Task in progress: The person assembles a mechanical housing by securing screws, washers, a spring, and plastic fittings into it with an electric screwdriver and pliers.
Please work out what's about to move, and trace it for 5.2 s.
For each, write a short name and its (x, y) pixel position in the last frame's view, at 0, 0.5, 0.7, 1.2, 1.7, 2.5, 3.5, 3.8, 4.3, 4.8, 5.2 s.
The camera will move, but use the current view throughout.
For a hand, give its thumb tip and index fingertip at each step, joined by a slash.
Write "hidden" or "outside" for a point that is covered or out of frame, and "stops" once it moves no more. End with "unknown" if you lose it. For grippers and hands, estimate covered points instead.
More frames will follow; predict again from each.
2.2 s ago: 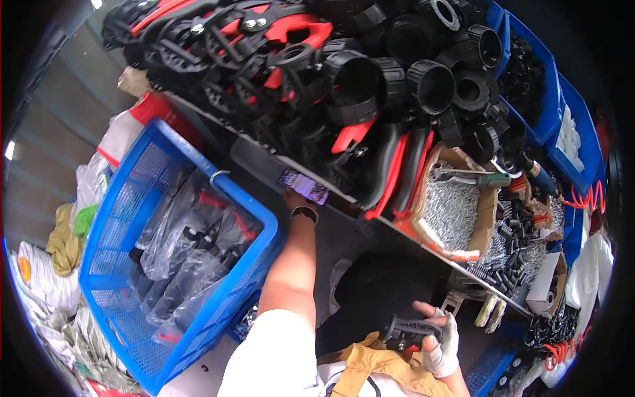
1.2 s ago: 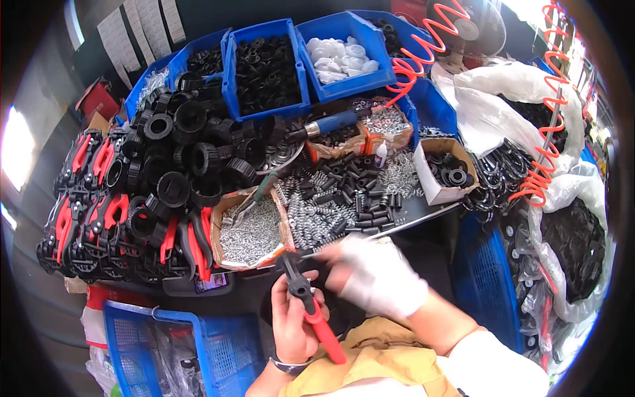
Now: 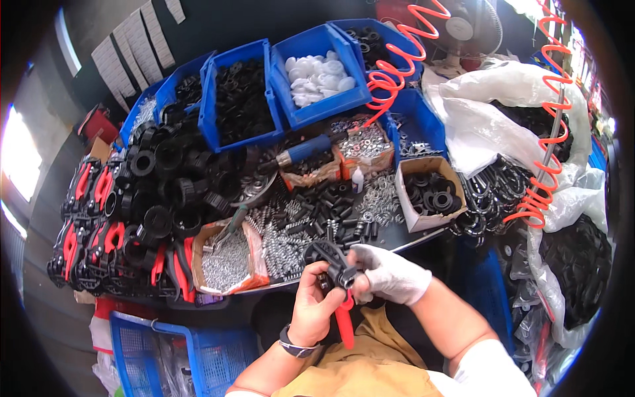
black caulking gun housing with red trigger: (336, 278) (330, 272) (335, 269) (345, 286) (355, 287) (374, 351) (358, 316) (381, 287) (353, 286) (239, 241) (218, 266)
metal release plate: hidden hidden hidden (397, 230) (384, 314) (396, 333) (359, 312) (384, 279) (356, 265) (269, 252) (235, 293)
long metal plunger rod: hidden hidden hidden hidden hidden hidden (499, 196) (515, 215) (446, 289) (378, 276) (295, 339)
left hand: (338, 292)/(324, 264) (301, 276)/(330, 250) (306, 271)/(332, 248) (331, 267)/(348, 253) (372, 308)/(354, 281) (389, 344)/(402, 312) (366, 324)/(370, 290) (386, 297)/(386, 259) (362, 283)/(349, 246) (275, 263)/(234, 231) (220, 311)/(215, 253)
right hand: (350, 281)/(354, 271) (396, 139)/(397, 138) (386, 134)/(387, 135) (406, 231)/(405, 225) (391, 314)/(387, 308) (408, 339)/(406, 322) (518, 220)/(520, 208) (547, 274)/(549, 252) (529, 332)/(533, 327) (477, 305)/(479, 300) (333, 230)/(334, 225)

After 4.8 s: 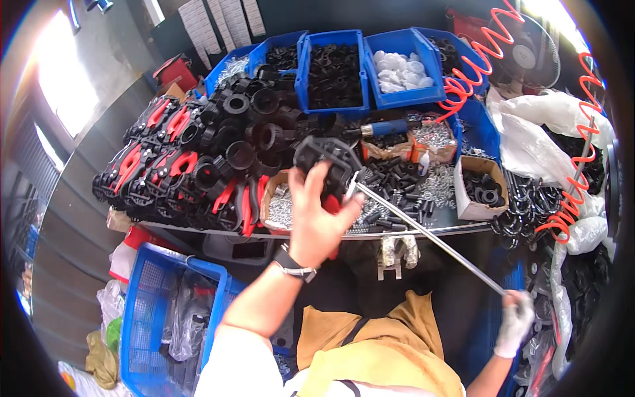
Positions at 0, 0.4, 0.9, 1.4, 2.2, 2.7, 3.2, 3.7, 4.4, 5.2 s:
black caulking gun housing with red trigger: (328, 174) (301, 186) (297, 226) (307, 190) (382, 148) (430, 176) (392, 254) (400, 282) (398, 275) (398, 275)
metal release plate: (352, 189) (313, 216) hidden hidden hidden hidden hidden hidden hidden hidden
long metal plunger rod: (432, 238) (356, 270) (352, 272) (348, 275) (406, 260) (439, 279) hidden hidden hidden hidden
black ribbed plastic collar: hidden hidden hidden hidden hidden hidden hidden hidden (294, 123) (308, 172)
left hand: (353, 202)/(328, 163) (290, 234)/(308, 176) (317, 276)/(319, 241) (327, 229)/(321, 189) (383, 194)/(396, 148) (425, 229)/(434, 213) (384, 338)/(400, 341) (408, 308)/(425, 297) (302, 142)/(306, 138) (314, 197)/(300, 196)
right hand: (502, 303)/(504, 299) (402, 192)/(403, 189) (400, 142)/(401, 140) (395, 126)/(395, 129) (477, 175)/(477, 155) (456, 203)/(476, 151) (404, 260)/(394, 250) (407, 207)/(406, 203) (354, 195)/(348, 185) (407, 195)/(407, 187)

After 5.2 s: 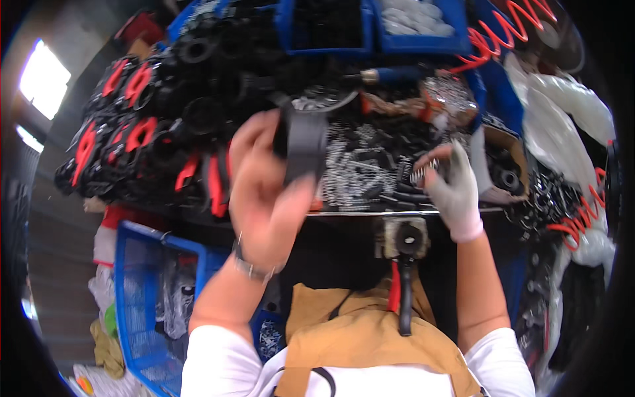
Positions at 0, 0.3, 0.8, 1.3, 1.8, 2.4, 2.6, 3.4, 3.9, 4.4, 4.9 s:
black ribbed plastic collar: (301, 146) (367, 251) (381, 273) (414, 240) (419, 240) stops
metal coil spring: (425, 171) (420, 239) hidden hidden hidden hidden hidden hidden hidden hidden hidden
small white glue bottle: (443, 126) (443, 126) (443, 126) (443, 126) (442, 132) (459, 191) (456, 206) (436, 252) (438, 259) (440, 260) (438, 265)
black plastic disc fitting: hidden hidden hidden hidden hidden hidden (339, 36) (405, 264) stops
left hand: (309, 182)/(289, 178) (353, 264)/(352, 263) (374, 269)/(373, 258) (410, 266)/(402, 227) (342, 51)/(340, 46) (326, 8)/(329, 3) (329, 35)/(335, 24) (406, 279)/(400, 244) (403, 280)/(397, 246) (404, 282)/(398, 248) (398, 260)/(395, 257)
right hand: (428, 170)/(428, 161) (424, 242)/(427, 233) (513, 177)/(525, 173) (441, 209)/(448, 208) (435, 139)/(449, 131) (446, 201)/(454, 185) (446, 212)/(456, 198) (445, 250)/(444, 238) (446, 254)/(445, 249) (452, 257)/(448, 252) (448, 260)/(445, 256)

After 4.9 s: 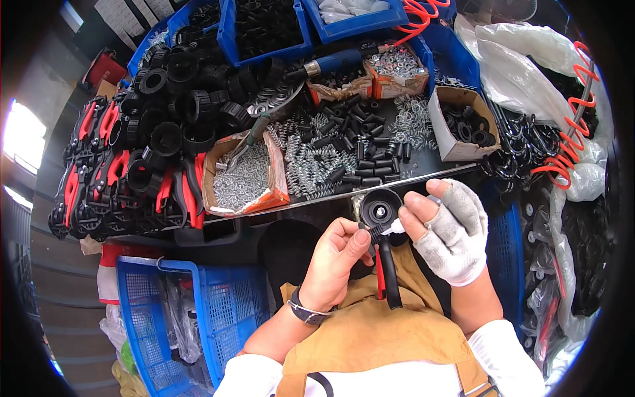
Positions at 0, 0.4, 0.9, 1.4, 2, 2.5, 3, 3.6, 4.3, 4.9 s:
black caulking gun housing with red trigger: (386, 263) (386, 263) (386, 263) (386, 263) (385, 264) (386, 264) (390, 270) (392, 266) (399, 260) (395, 261)
small white glue bottle: (399, 226) (399, 223) (392, 90) (389, 94) (387, 99) stops
black plastic disc fitting: (372, 234) (370, 232) (351, 223) (369, 218) (386, 214) hidden hidden hidden hidden hidden
blue powered screwdriver: (332, 63) (332, 63) (332, 63) (332, 66) (453, 213) (445, 209) (433, 215) (433, 209) (436, 240) (426, 238)
left hand: (362, 233)/(364, 232) (364, 233)/(364, 232) (359, 238)/(342, 208) (395, 216)/(391, 199) (397, 242)/(381, 199) (393, 238)/(389, 197) (418, 224)/(380, 195) (410, 226)/(371, 204) (417, 223)/(375, 195) (420, 228)/(382, 198)
right hand: (415, 221)/(406, 216) (414, 220)/(406, 210) (385, 107)/(399, 90) (326, 78)/(321, 57) (455, 249)/(457, 221) (449, 231)/(442, 200) (437, 233)/(446, 207) (437, 232)/(442, 211) (419, 256)/(442, 221) (413, 251)/(441, 225)

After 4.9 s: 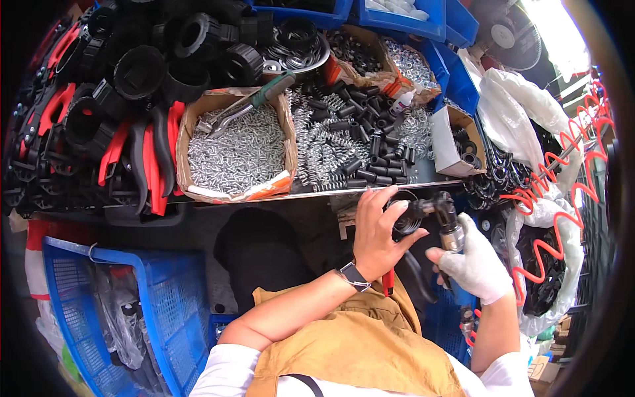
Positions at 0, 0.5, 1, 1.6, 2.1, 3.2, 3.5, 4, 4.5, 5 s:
black caulking gun housing with red trigger: (405, 263) (397, 268) (394, 273) (401, 272) (394, 262) stops
blue powered screwdriver: (451, 243) (452, 220) (383, 53) (384, 46) stops
large metal washer: hidden hidden hidden hidden hidden hidden hidden (315, 18) (375, 226) (372, 222)
left hand: (422, 232)/(404, 200) (412, 229)/(404, 194) (414, 217)/(414, 183) (412, 216)/(413, 187) (419, 198)/(426, 152) outside (257, 65)/(257, 66) (328, 34)/(328, 17) (379, 229)/(372, 208) (377, 227)/(369, 205)
right hand: (427, 255)/(445, 231) (442, 235)/(446, 215) (357, 69)/(352, 40) (371, 233)/(370, 220) (378, 221)/(378, 214) (431, 125)/(431, 117) (416, 213)/(425, 206) (421, 213)/(424, 205) (507, 213)/(451, 201) (470, 198)/(434, 195)

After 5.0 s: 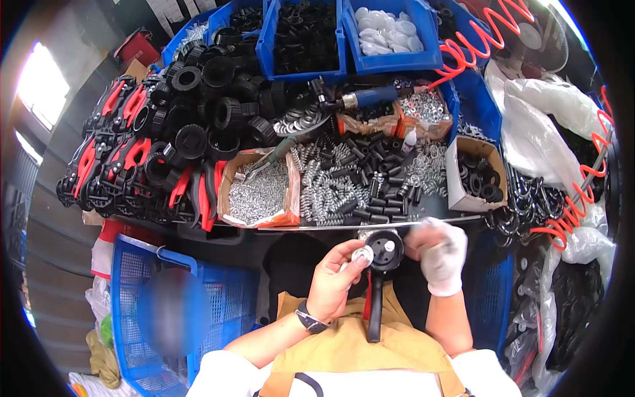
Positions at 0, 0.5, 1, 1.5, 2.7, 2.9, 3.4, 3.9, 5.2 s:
black caulking gun housing with red trigger: (375, 295) (375, 295) (375, 295) (375, 295) (374, 299) (373, 299) (373, 299) (325, 327) (375, 218)
black ribbed plastic collar: (384, 250) (384, 250) (384, 250) (387, 253) (387, 249) (389, 256) (391, 248) (368, 315) (334, 169)
large metal washer: (362, 255) (362, 254) (360, 255) (386, 248) hidden hidden hidden hidden hidden
white plastic plunger cap: hidden hidden hidden hidden (385, 247) (382, 250) (386, 245) (366, 286) outside
left hand: (364, 259)/(363, 240) (364, 258)/(361, 241) (362, 258)/(358, 241) (391, 256)/(391, 236) (396, 264)/(389, 223) (396, 265)/(376, 209) (388, 250)/(371, 208) (373, 323)/(412, 258) (390, 271)/(378, 230)
right hand: (437, 238)/(414, 234) (416, 234)/(404, 239) (412, 233)/(403, 235) (443, 130)/(442, 144) (406, 267)/(393, 244) (395, 279)/(387, 242) (400, 254)/(390, 246) (414, 273)/(419, 256) (514, 265)/(506, 251)

